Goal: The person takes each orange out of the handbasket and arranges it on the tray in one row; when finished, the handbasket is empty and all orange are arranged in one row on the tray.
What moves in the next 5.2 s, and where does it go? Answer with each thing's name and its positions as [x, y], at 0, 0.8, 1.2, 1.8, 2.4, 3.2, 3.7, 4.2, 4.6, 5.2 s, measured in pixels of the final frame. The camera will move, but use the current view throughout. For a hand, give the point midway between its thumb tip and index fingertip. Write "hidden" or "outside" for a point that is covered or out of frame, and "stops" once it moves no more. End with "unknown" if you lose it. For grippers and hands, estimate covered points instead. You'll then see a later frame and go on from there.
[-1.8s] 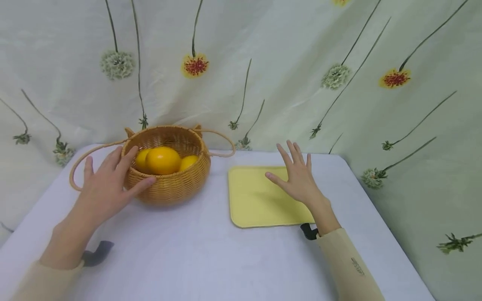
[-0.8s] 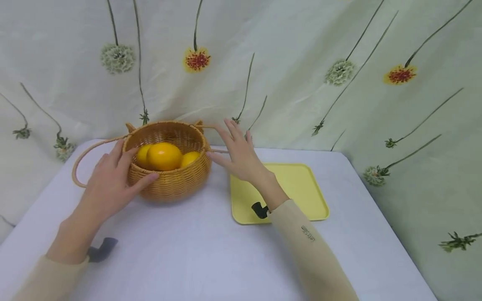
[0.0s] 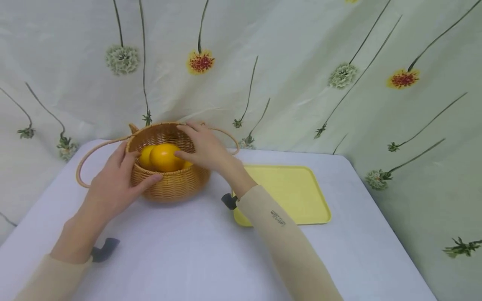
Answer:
orange: [166, 158] [164, 157] [164, 155] [180, 127] [221, 123] [248, 148] [251, 160] [245, 170] stops
right hand: [167, 139] [154, 155] [154, 153] [171, 126] [212, 121] [238, 145] [243, 163] [240, 169] stops

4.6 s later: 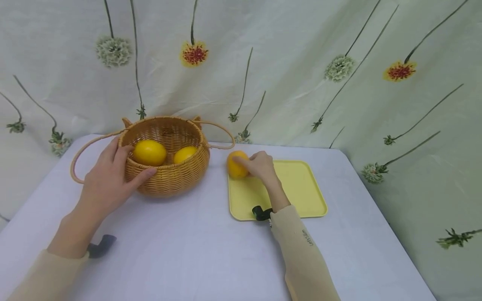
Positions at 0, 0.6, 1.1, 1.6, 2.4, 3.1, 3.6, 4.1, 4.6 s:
right hand: [234, 164] [234, 164] [242, 150] [231, 135] [176, 125] [150, 156] [154, 169] [156, 170] [150, 163]

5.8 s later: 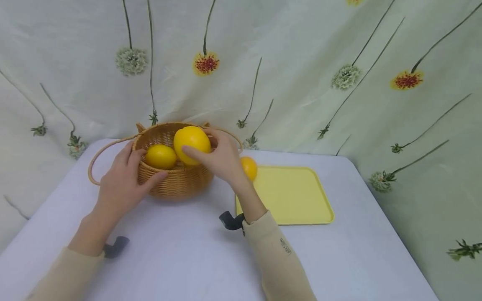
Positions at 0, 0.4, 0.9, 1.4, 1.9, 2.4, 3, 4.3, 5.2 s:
orange: [192, 145] [217, 141] [258, 141] [273, 150] [271, 162] [268, 168] stops
right hand: [182, 139] [207, 135] [247, 137] [262, 146] [259, 161] [259, 167] [259, 162] [227, 130] [174, 126]

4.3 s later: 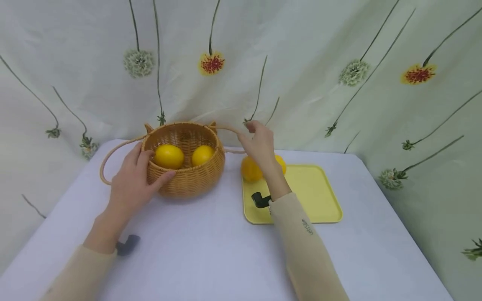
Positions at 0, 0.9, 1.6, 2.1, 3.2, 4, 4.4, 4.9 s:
orange: [169, 157] [169, 157] [169, 157] [164, 160] [168, 162] [175, 140] [190, 136] [206, 134]
right hand: [233, 129] [181, 126] [165, 145] [157, 160] [163, 161] [169, 137] [180, 133] [201, 130]

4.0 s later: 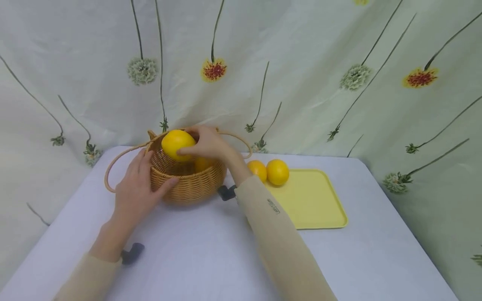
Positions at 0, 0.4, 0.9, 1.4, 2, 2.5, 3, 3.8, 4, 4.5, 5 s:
orange: [178, 145] [193, 141] [209, 140] [238, 136] [284, 142] [302, 157] [300, 172] stops
right hand: [172, 143] [183, 138] [204, 136] [231, 134] [274, 141] [292, 156] [291, 171] [292, 173] [293, 172] [298, 167] [298, 161]

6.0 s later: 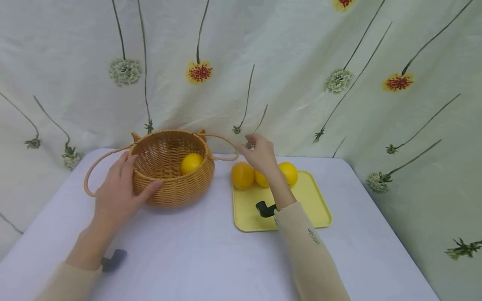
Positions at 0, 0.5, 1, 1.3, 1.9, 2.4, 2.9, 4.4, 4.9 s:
orange: [192, 164] [192, 164] [192, 164] [192, 164] hidden hidden [178, 169] [209, 146] [245, 148]
right hand: [232, 141] [197, 137] [177, 144] [169, 148] [173, 163] [176, 162] [172, 166] [196, 143] [234, 144]

